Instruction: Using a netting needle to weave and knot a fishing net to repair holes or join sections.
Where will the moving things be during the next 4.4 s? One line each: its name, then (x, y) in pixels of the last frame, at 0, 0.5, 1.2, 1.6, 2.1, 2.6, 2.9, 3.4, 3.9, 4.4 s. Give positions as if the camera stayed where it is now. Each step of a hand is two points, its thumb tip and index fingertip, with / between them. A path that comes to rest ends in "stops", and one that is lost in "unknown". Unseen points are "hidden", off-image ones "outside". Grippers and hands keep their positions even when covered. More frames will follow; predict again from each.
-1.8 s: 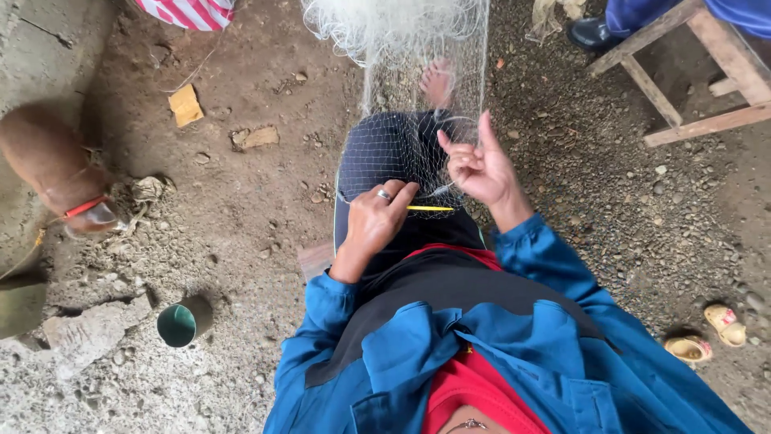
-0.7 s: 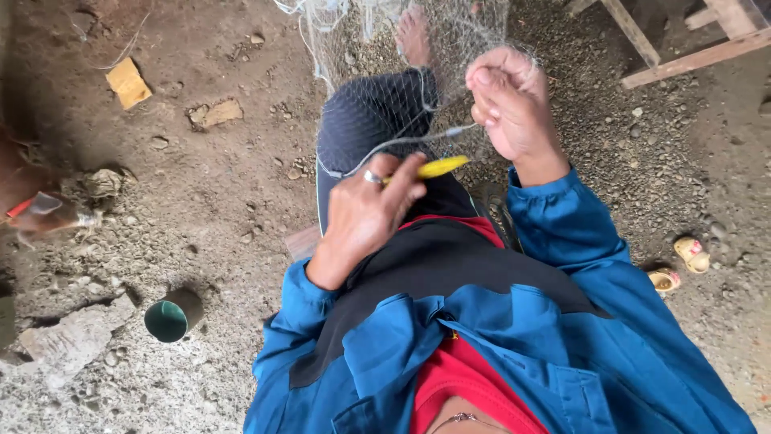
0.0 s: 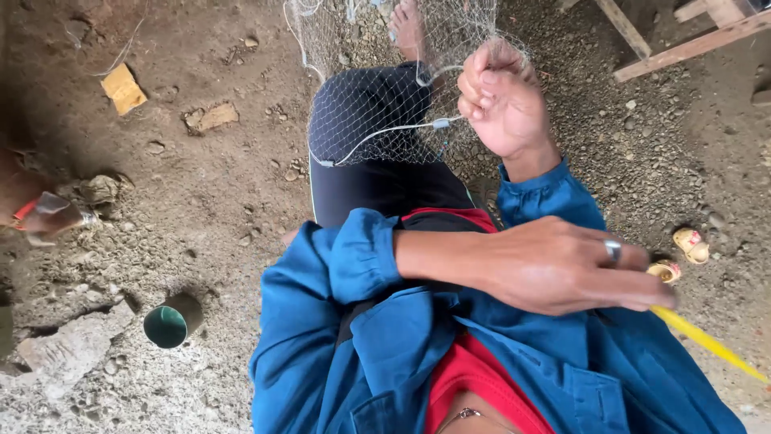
yellow netting needle: (687, 330) (719, 276) (436, 96) (456, 81) (439, 77) (457, 70) (453, 72) (468, 79) (489, 95) (289, 143)
white fishing net: (404, 72) (417, 78) (438, 53) (436, 41) (428, 25) (442, 29) (443, 25) (438, 27) (421, 22) (424, 43)
left hand: (634, 305)/(669, 297) (667, 250)/(717, 252) (424, 125)/(434, 109) (476, 75)/(480, 64) (448, 66)/(451, 67) (434, 89)/(456, 55) (440, 77)/(452, 59) (451, 81)/(469, 62) (489, 100)/(507, 76) (285, 149)/(309, 137)
right hand: (479, 78)/(481, 73) (485, 101)/(502, 81) (537, 65)/(524, 65) (521, 64)/(510, 63) (517, 40)/(504, 49) (529, 41)/(512, 45) (530, 46)/(506, 50) (514, 55)/(495, 56) (487, 65)/(470, 76) (489, 69)/(480, 71)

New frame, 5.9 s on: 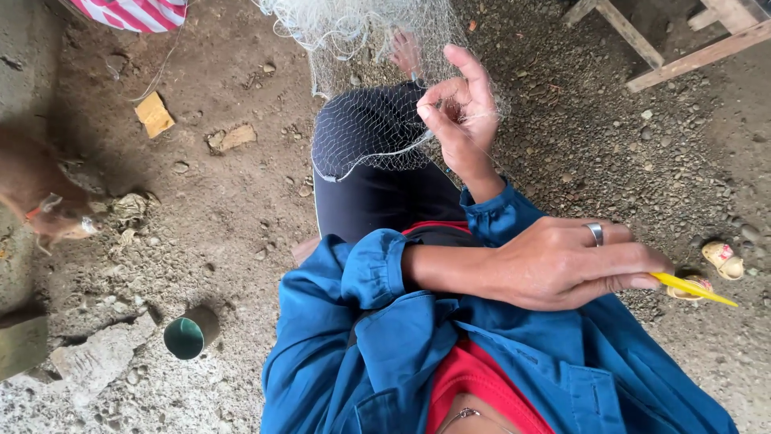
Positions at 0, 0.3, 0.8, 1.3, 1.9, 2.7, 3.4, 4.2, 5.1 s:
yellow netting needle: (675, 282) (673, 283) (647, 278) (638, 273) (628, 271) (629, 288) (625, 302) (626, 335) (446, 162)
white fishing net: (392, 78) (393, 82) (391, 93) (397, 87) (395, 91) (402, 94) (396, 95) (425, 133) (460, 111)
left hand: (640, 285)/(670, 264) (635, 287)/(664, 266) (621, 286)/(644, 268) (614, 280)/(635, 264) (604, 280)/(627, 262) (604, 293)/(624, 278) (600, 304)/(624, 290) (604, 339)/(626, 327) (438, 181)/(446, 155)
right hand: (421, 104)/(450, 51) (425, 105)/(436, 72) (433, 107)/(432, 94) (487, 55)/(484, 52) (471, 90)/(460, 77) (484, 80)/(477, 78) (456, 114)/(464, 109) (488, 142)/(498, 143) (562, 80)/(555, 84)

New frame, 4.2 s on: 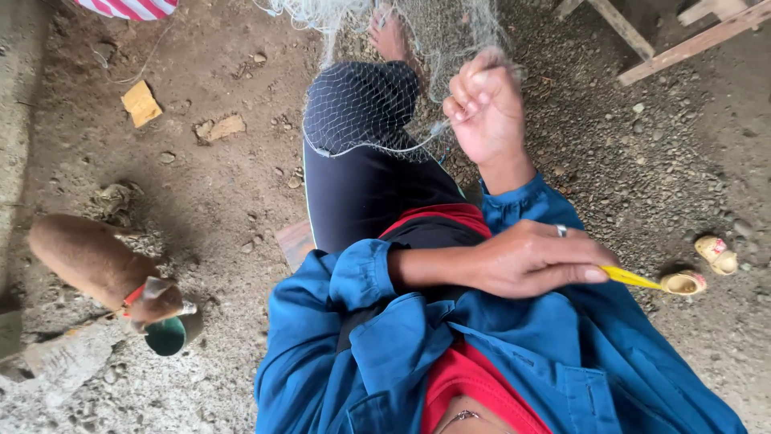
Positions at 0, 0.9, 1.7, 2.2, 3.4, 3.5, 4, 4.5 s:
yellow netting needle: (618, 275) (419, 84) (499, 19) (623, 192) (635, 238) (629, 239) (614, 242) (439, 67)
white fishing net: (400, 66) (438, 42) (395, 37) (433, 48) (444, 43) (444, 44) (433, 45) (441, 19)
left hand: (595, 281)/(619, 267) (411, 105)/(420, 79) (477, 46)/(479, 13) (646, 208)/(650, 217) (658, 241)/(673, 254) (654, 243)/(672, 254) (636, 243)/(654, 254) (439, 58)/(469, 39)
right hand: (468, 78)/(478, 74) (546, 1)/(538, 4) (527, 18)/(512, 22) (531, 20)/(517, 20) (521, 28)/(511, 28) (524, 31)/(510, 33) (500, 38)/(504, 35) (507, 45)/(506, 34)

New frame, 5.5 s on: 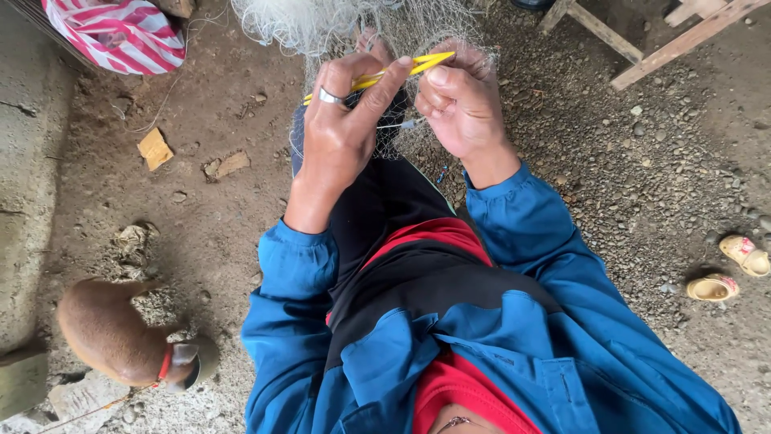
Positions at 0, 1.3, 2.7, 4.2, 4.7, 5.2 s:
yellow netting needle: (379, 77) (309, 78) (462, 272) (327, 37) (337, 38) (366, 46)
white fishing net: (392, 36) (380, 41) (358, 78) (403, 35) (411, 34) (406, 28)
left hand: (377, 83)/(404, 61) (358, 58)/(381, 69) (482, 285)/(494, 288) (379, 35)/(388, 42) (372, 34)/(396, 42) (406, 48)/(418, 48)
right hand: (431, 73)/(430, 68) (417, 60)/(417, 61) (414, 73)/(412, 72) (438, 54)/(434, 84) (444, 51)/(432, 73) (440, 54)/(443, 96)

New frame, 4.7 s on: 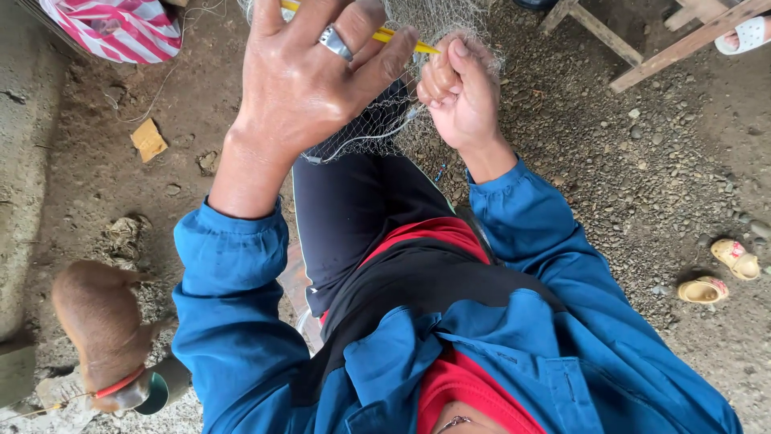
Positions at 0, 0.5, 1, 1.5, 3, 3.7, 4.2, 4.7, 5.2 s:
yellow netting needle: (349, 27) (379, 36) (423, 84) (478, 262) (365, 93) (401, 80) (390, 59) (332, 79) (401, 115)
white fishing net: (422, 27) (415, 20) (362, 64) (378, 67) (384, 28) (374, 47) (307, 93) (386, 34) (350, 63)
left hand: (385, 23)/(410, 33) (420, 40)/(433, 40) (478, 163)/(483, 155) (516, 285)/(525, 274) (364, 90)/(397, 47) (389, 88)/(396, 69) (391, 51)/(397, 35) (377, 61)/(404, 53) (441, 167)/(454, 152)
right hand: (454, 45)/(441, 68) (450, 48)/(451, 91) (430, 58)/(410, 86) (443, 77)/(429, 72) (453, 38)/(443, 69) (439, 60)/(420, 72) (410, 69)/(397, 67) (467, 77)/(397, 63) (431, 88)/(406, 78)

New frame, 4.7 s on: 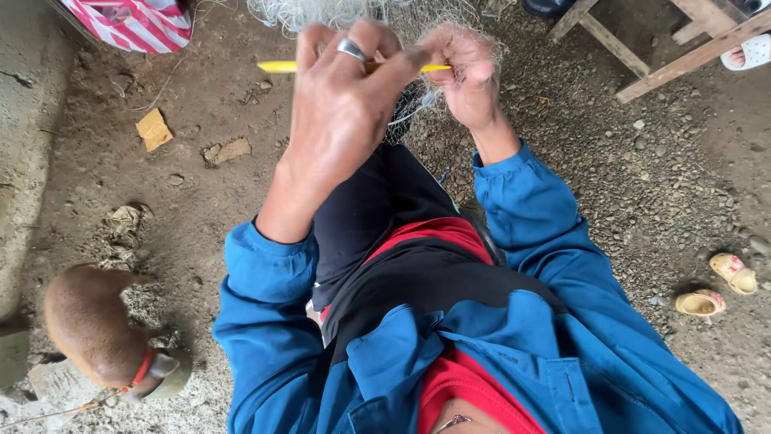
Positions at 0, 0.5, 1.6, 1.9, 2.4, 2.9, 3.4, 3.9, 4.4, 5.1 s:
yellow netting needle: (355, 68) (420, 108) (466, 201) (487, 236) (339, 142) (342, 193) (497, 168) (582, 61) outside outside
white fishing net: (404, 30) (366, 57) (390, 69) (394, 64) (392, 60) (389, 89) (345, 73) stops
left hand: (401, 51)/(428, 45) (457, 161)/(470, 147) (462, 202)/(477, 204) (489, 243)/(505, 242) (370, 128)/(371, 132) (406, 205)/(390, 168) (547, 181)/(535, 177) (274, 219)/(275, 229) (324, 310)/(317, 305) (328, 321)/(320, 310)
right hand: (487, 73)/(415, 58) (449, 83)/(423, 73) (473, 54)/(474, 52) (466, 48)/(467, 51) (485, 22)/(475, 24) (463, 97)/(452, 96) (471, 134)/(475, 109) (564, 30)/(551, 1) outside outside

